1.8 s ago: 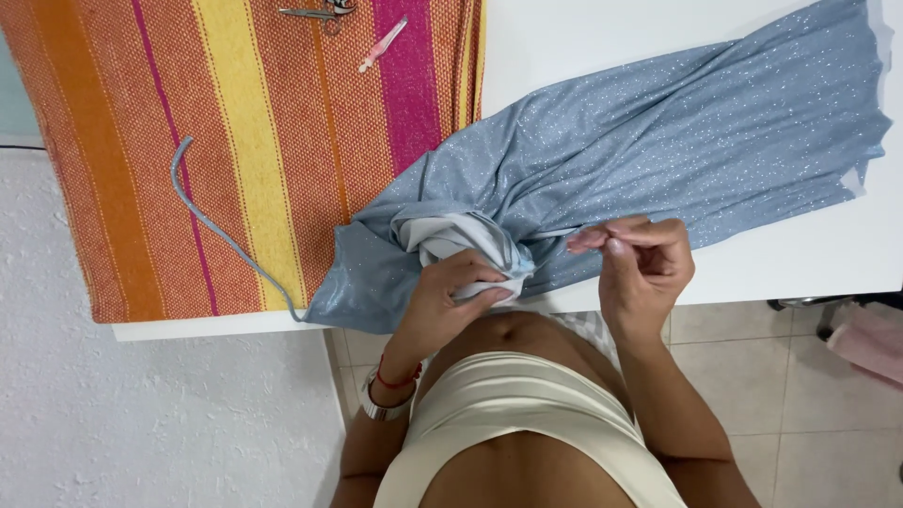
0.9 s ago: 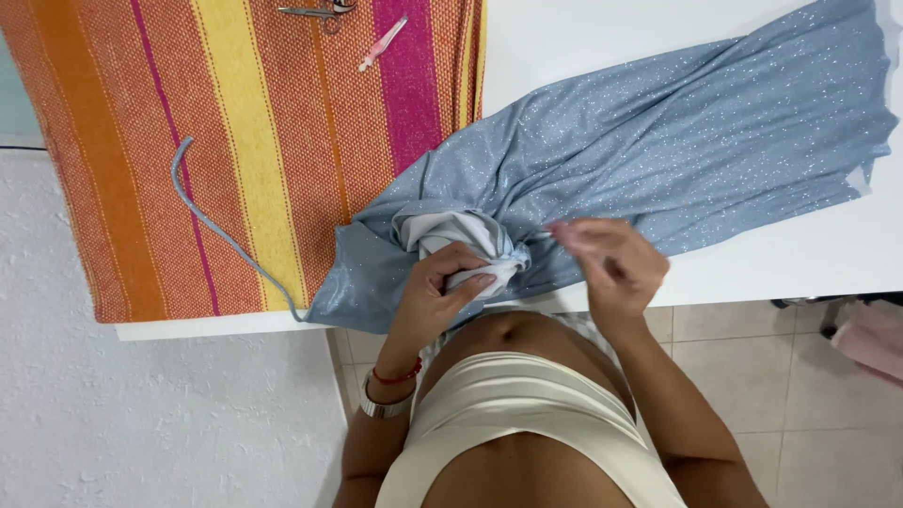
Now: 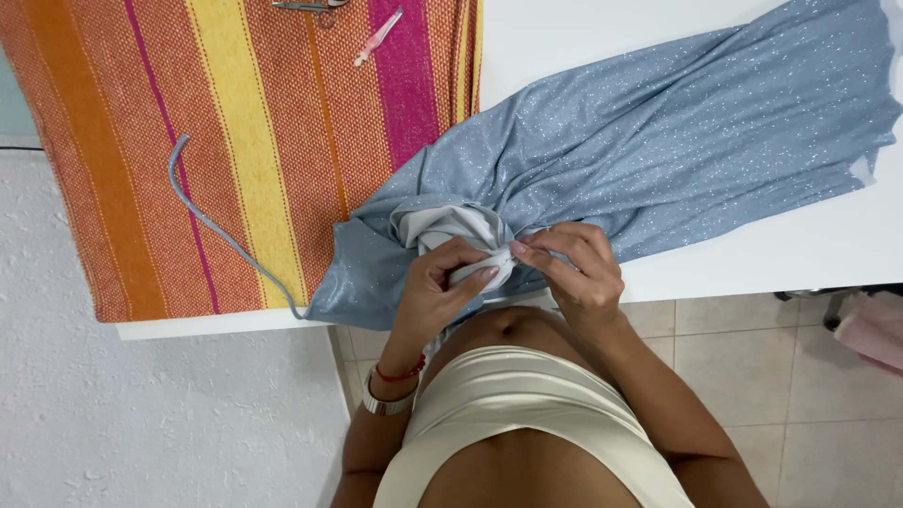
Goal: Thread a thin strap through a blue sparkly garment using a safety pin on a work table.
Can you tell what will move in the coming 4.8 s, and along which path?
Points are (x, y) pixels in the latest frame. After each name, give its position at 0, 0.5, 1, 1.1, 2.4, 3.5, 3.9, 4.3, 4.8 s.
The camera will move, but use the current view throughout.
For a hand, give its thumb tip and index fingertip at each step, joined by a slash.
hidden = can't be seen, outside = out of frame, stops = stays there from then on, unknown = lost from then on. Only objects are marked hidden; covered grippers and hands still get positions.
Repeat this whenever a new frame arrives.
sewing needle with thread: (512, 248) (510, 250) hidden hidden (515, 250) (520, 259) (518, 280) (506, 385) (536, 354)
right hand: (526, 242)/(516, 252) (527, 245)/(512, 254) (520, 262)/(500, 258) (508, 275)/(497, 267) (534, 250)/(525, 253) (527, 258)/(527, 251) (524, 294)/(525, 289) (497, 375)/(490, 380) (544, 388)/(549, 377)

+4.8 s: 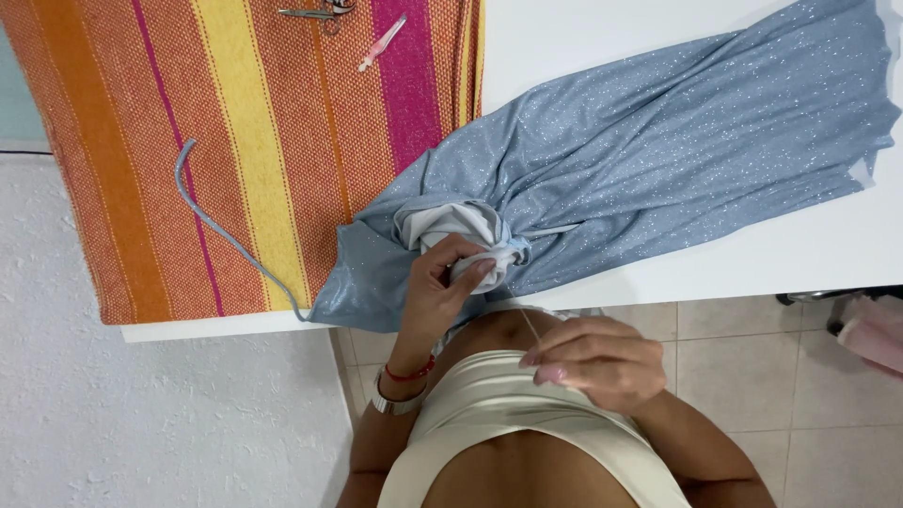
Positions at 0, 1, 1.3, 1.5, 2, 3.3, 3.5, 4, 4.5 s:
sewing needle with thread: (538, 353) (506, 247) (504, 247) (503, 247) (502, 249) hidden hidden hidden (524, 262)
left hand: (492, 262)/(486, 266) (493, 260)/(495, 257) (495, 260)/(497, 259) (495, 259)/(497, 262) (498, 259)/(494, 261) (478, 248)/(497, 265) (479, 253)/(497, 265) (500, 267)/(498, 260) (489, 259)/(493, 255)
right hand: (546, 387)/(551, 376) (529, 240)/(513, 249) (523, 243)/(508, 250) (524, 245)/(509, 254) (517, 246)/(506, 253) (492, 312)/(484, 301) (495, 326)/(482, 313) (488, 346)/(475, 334) (538, 269)/(534, 271)

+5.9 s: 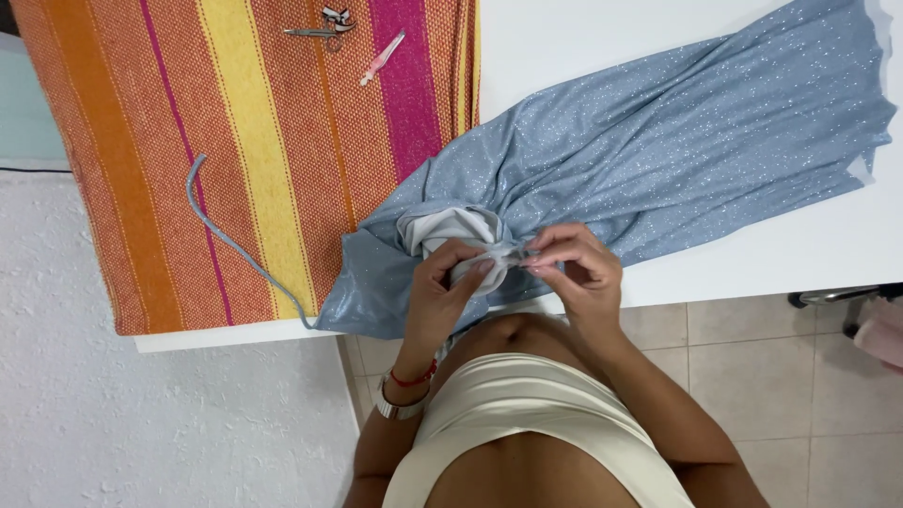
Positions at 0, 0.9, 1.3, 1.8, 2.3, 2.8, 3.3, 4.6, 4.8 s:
blue sparkly garment: (607, 174) (595, 182) (548, 171) (401, 188) (369, 191) (371, 192) (348, 186) stops
small metal scissors: (326, 31) (326, 31) (326, 31) (305, 32) (310, 60) (352, 223) (361, 230) (344, 266) (358, 266)
sewing needle with thread: (522, 260) (556, 236) (459, 231) (368, 226) (298, 223) (305, 217) (309, 229) (278, 229) (276, 229)
left hand: (490, 260)/(490, 258) (515, 279)/(522, 273) (446, 236)/(445, 232) (322, 218)/(328, 213) (294, 219)/(309, 227) (299, 219)/(309, 219) (303, 232)/(310, 228) (271, 228)/(285, 228) (269, 228)/(284, 228)
right hand: (530, 261)/(532, 261) (567, 232)/(566, 230) (420, 121)/(417, 120) (319, 34)/(318, 26) (316, 57)/(323, 69) (341, 229)/(343, 219) (363, 223)/(357, 225) (345, 288)/(337, 260) (354, 274)/(351, 271)

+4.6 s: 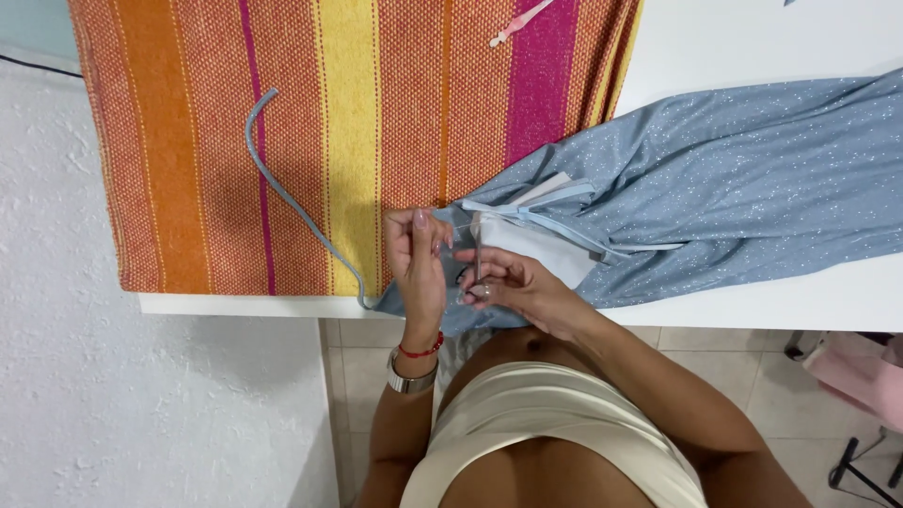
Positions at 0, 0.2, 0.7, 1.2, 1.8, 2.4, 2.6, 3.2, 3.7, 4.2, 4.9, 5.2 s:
blue sparkly garment: (642, 205) (642, 205) (642, 205) (642, 205) (642, 205) (806, 173) (858, 192) outside outside (782, 227) (881, 263) outside
small metal scissors: (477, 265) (482, 265) (487, 261) (487, 261) (557, 59) (548, 68) stops
sewing needle with thread: (422, 216) (422, 215) (423, 215) (425, 216) (451, 92) hidden hidden hidden hidden hidden hidden hidden
left hand: (415, 214)/(427, 215) (415, 213)/(429, 215) (418, 214)/(429, 217) (419, 215)/(430, 218) (453, 94)/(453, 97) (516, 232)/(509, 210) (564, 288)/(569, 262) (605, 211)/(602, 178) (508, 235)/(512, 238) (483, 269)/(478, 250) (586, 302)/(566, 318) (589, 280)/(595, 280)
right hand: (479, 292)/(460, 255) (478, 274)/(464, 267) (480, 268)/(468, 263) (482, 268)/(470, 262) (570, 87)/(553, 61) (582, 262)/(605, 226) (621, 257)/(627, 243) (766, 212)/(756, 212) (549, 327)/(548, 292) (563, 241)/(561, 223) (692, 226)/(589, 207) (651, 244)/(656, 240)

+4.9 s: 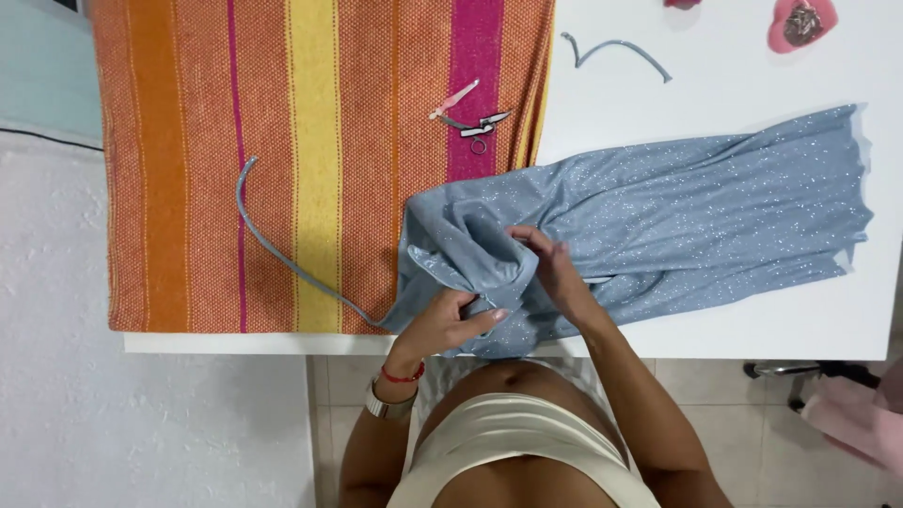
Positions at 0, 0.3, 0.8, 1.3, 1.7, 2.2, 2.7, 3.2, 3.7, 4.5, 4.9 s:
blue sparkly garment: (614, 233) (641, 232) (640, 234) (647, 243) (640, 246) (641, 249) (614, 261) (524, 297) (509, 295) (536, 281) (548, 274)
left hand: (492, 312)/(477, 327) (496, 294)/(504, 295) (488, 276)/(499, 285) (526, 299)/(514, 292) (524, 291)/(481, 314) (521, 294)/(473, 316) (483, 277)/(458, 315) (452, 256)/(435, 304) (443, 258)/(450, 285) (472, 286)/(467, 262) (453, 303)/(458, 300)
right hand: (571, 241)/(500, 234) (538, 257)/(543, 255) (558, 268)/(582, 264) (523, 273)/(531, 284) (519, 262)/(528, 278) (521, 260)/(528, 276) (522, 294)/(529, 280) (504, 302)/(512, 294) (508, 287)/(513, 284) (531, 278)/(528, 273) (527, 293)/(525, 288)

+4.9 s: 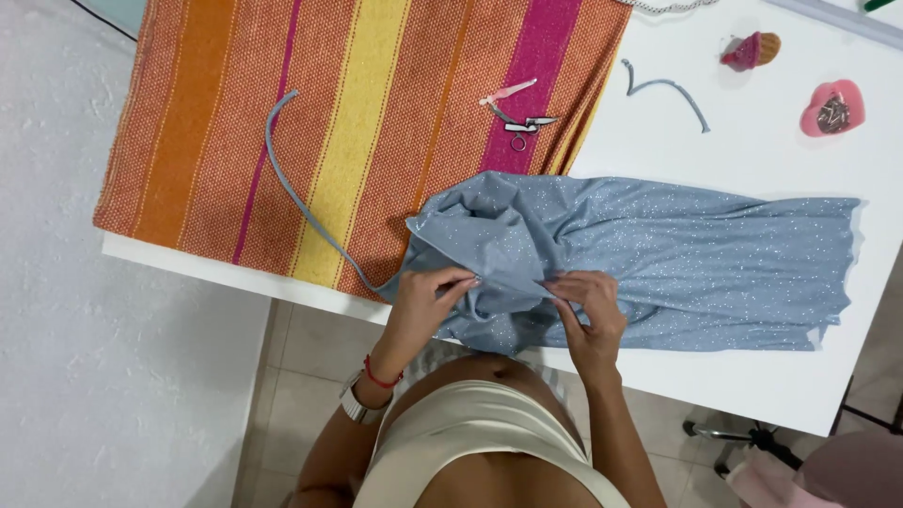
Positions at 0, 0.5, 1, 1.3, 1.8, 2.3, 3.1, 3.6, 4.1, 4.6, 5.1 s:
blue sparkly garment: (614, 265) (612, 269) (618, 276) (617, 277) (629, 276) (649, 264) (619, 263) (625, 261) (627, 262) (627, 261) (619, 253)
left hand: (473, 285)/(478, 283) (446, 274)/(448, 273) (437, 265)/(432, 263) (494, 280)/(481, 288) (510, 292)/(497, 261) (511, 311)/(518, 281) (502, 297)/(504, 286) (503, 297)/(494, 281) (504, 304)/(498, 293) (514, 302)/(513, 288) (497, 301)/(495, 298)
right hand: (548, 292)/(549, 287) (593, 301)/(592, 303) (709, 344)/(702, 344) (732, 336)/(736, 334) (661, 365)/(659, 355) (546, 283)/(522, 274) (513, 292)/(507, 280) (501, 272)/(503, 267) (505, 292)/(497, 280) (518, 284)/(503, 266) (525, 303)/(533, 301)

